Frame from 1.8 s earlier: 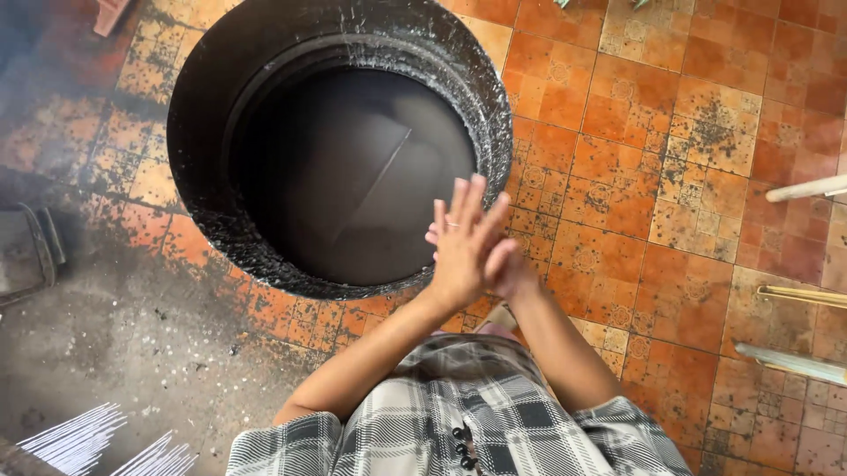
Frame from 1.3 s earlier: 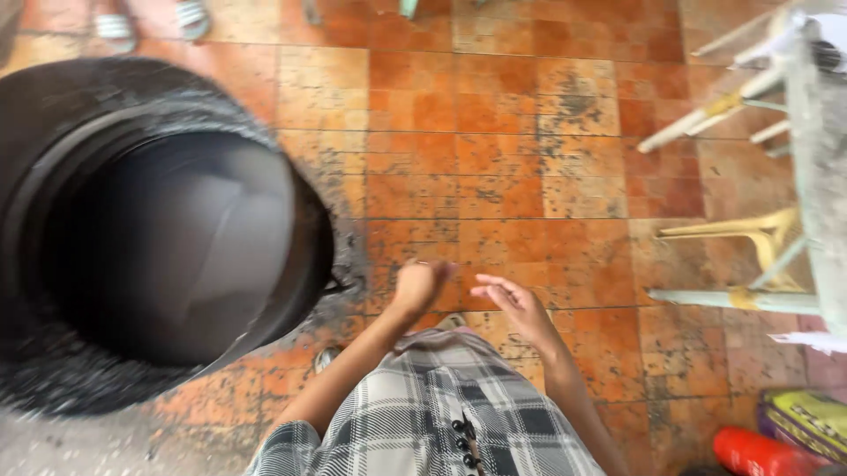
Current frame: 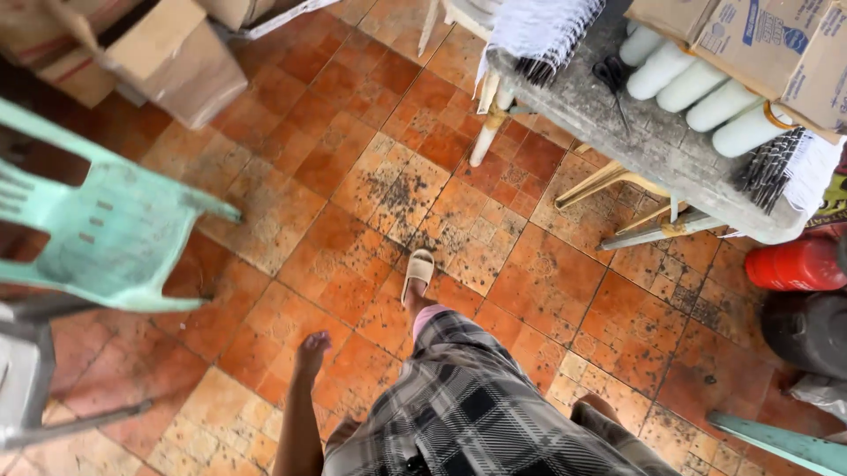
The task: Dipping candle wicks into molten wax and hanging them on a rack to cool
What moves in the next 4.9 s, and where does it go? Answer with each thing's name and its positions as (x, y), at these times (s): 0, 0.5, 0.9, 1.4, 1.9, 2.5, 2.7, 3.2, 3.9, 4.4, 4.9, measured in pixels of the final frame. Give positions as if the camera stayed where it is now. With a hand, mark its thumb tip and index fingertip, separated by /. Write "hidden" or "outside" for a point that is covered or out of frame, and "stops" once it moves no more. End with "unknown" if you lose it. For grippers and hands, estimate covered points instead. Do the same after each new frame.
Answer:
wooden stick with white wicks: hidden hidden hidden hidden hidden hidden hidden hidden (581, 25) outside outside
left hand: (324, 341)/(328, 336) (290, 279)/(289, 282) (254, 158)/(256, 162) (338, 39)/(338, 44) outside outside outside outside outside outside outside
right hand: (577, 412)/(573, 406) (414, 138)/(414, 136) (441, 196)/(447, 200) (452, 197)/(450, 206) (542, 95)/(553, 101) (541, 84)/(544, 92) (541, 84)/(545, 94) (542, 86)/(543, 100) (544, 91)/(544, 102) (545, 64)/(546, 68) (535, 23)/(532, 31)

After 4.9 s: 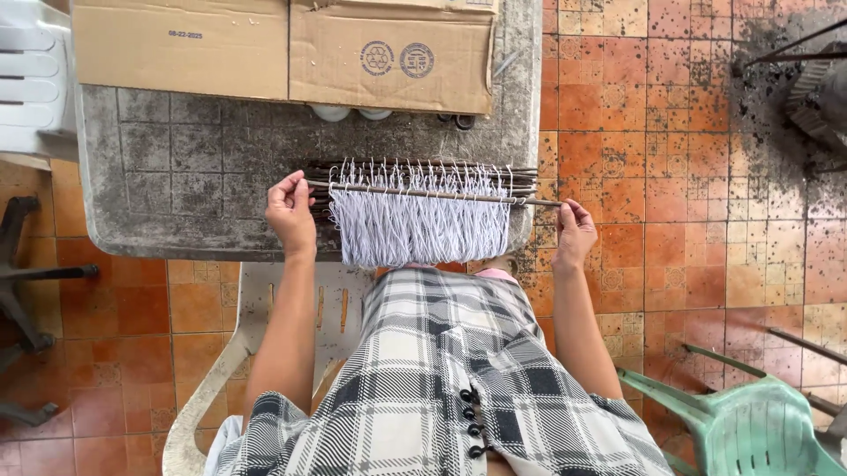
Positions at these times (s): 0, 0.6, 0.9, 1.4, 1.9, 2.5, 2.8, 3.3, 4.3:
wooden stick with white wicks: (430, 196) (621, 258) (805, 372) outside outside outside outside outside outside
left hand: (303, 182)/(300, 176) (448, 199)/(457, 192) (619, 264)/(622, 259) (779, 324)/(771, 321) outside/(846, 268) outside outside outside outside
right hand: (563, 205)/(568, 203) (797, 301)/(804, 302) outside outside outside outside outside outside outside

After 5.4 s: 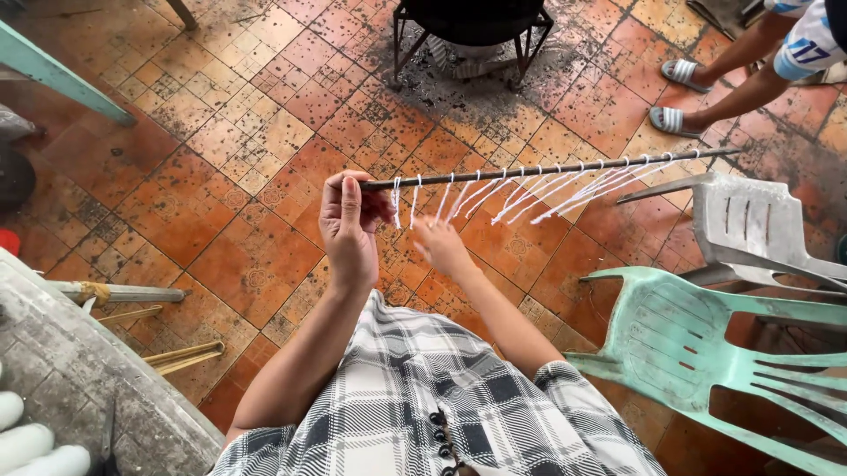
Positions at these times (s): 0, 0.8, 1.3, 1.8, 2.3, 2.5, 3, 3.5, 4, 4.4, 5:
wooden stick with white wicks: (540, 173) (540, 178) (549, 186) (546, 182) (544, 178) (547, 180) (540, 180) (533, 185) (510, 175) (500, 168) (492, 161)
left hand: (348, 185)/(365, 178) (363, 200)/(378, 195) (368, 205)/(384, 200) (376, 202)/(390, 197) (375, 202)/(389, 198) (377, 202)/(390, 197) (371, 204)/(385, 199) (364, 207)/(379, 203) (342, 200)/(358, 196) (330, 192)/(348, 187) (321, 180)/(338, 178)
right hand: (416, 246)/(412, 226) (427, 204)/(426, 204) (418, 217)/(423, 200) (417, 213)/(427, 205) (449, 205)/(450, 202) (433, 217)/(428, 208) (443, 216)/(441, 198) (452, 219)/(455, 193) (461, 213)/(462, 187) (446, 211)/(440, 186) (447, 204)/(455, 176)

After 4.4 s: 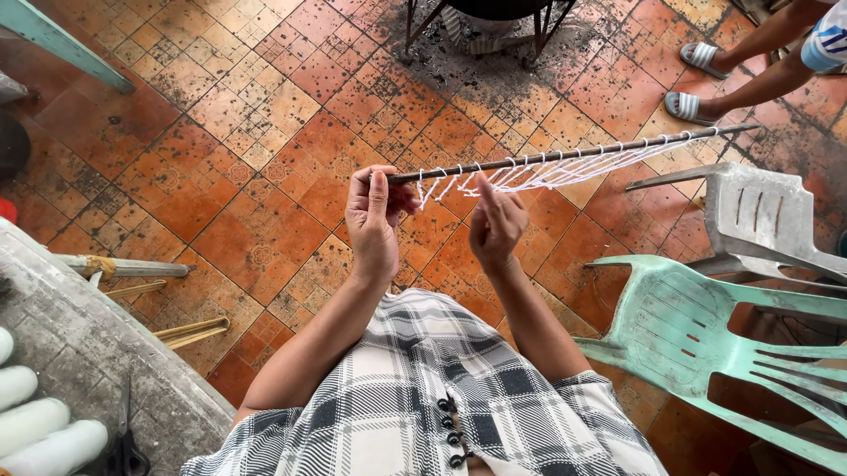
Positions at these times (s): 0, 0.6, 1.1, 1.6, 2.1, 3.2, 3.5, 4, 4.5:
wooden stick with white wicks: (559, 157) (550, 150) (512, 151) (493, 130) (444, 117) (427, 144) (422, 137) (417, 136) (414, 138)
left hand: (376, 177)/(393, 171) (367, 163)/(383, 162) (313, 143)/(333, 142) (271, 127)/(294, 124) (209, 103)/(233, 104) (179, 120)/(206, 121) (168, 118)/(195, 119) (180, 119)/(203, 120) (190, 121)/(213, 123)
right hand: (487, 199)/(485, 173) (490, 193)/(502, 164) (436, 217)/(423, 211) (342, 180)/(343, 161) (428, 229)/(424, 220) (467, 208)/(478, 194) (453, 219)/(462, 203) (448, 211)/(447, 204) (447, 173)/(454, 141)

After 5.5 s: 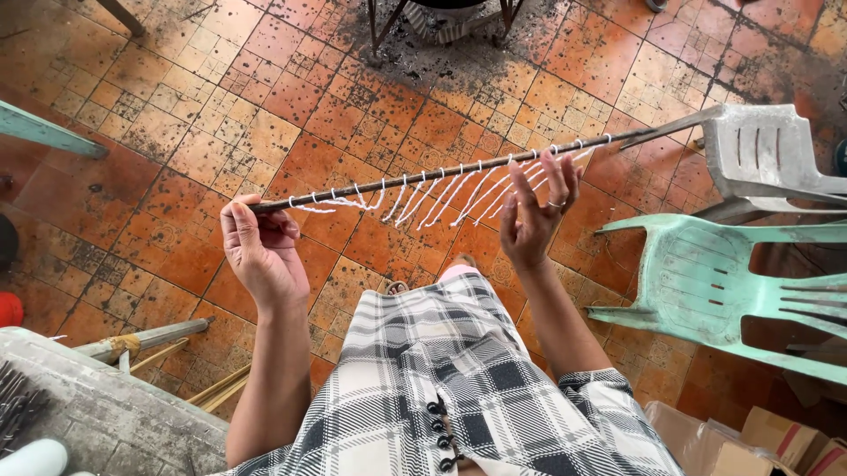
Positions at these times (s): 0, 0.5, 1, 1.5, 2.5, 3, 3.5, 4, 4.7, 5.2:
wooden stick with white wicks: (450, 173) (460, 39) outside outside outside outside outside outside outside outside
left hand: (235, 208)/(255, 203) (250, 71)/(268, 72) outside outside outside outside outside outside outside outside
right hand: (513, 193)/(513, 165) (625, 14)/outside outside outside outside outside outside outside outside outside

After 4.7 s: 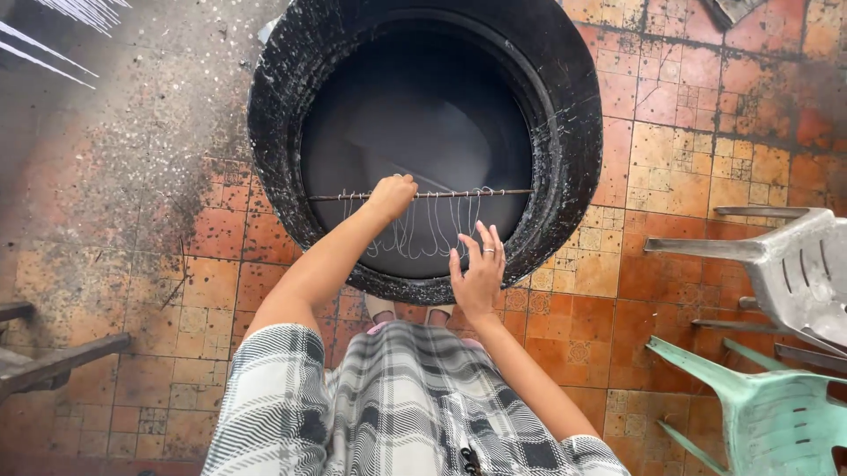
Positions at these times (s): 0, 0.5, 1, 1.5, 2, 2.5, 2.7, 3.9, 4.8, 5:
wooden stick with white wicks: (420, 197) (423, 202) (423, 200) (424, 192) (427, 182) (448, 76) (446, 74) (441, 94) (423, 200) (424, 199)
left hand: (409, 203)/(408, 193) (408, 209)/(407, 200) (407, 205)/(408, 196) (409, 198)/(410, 190) (412, 187)/(412, 177) (429, 79)/(424, 70) (426, 69)/(425, 70) (420, 94)/(421, 94) (410, 200)/(411, 204) (409, 200)/(412, 204)

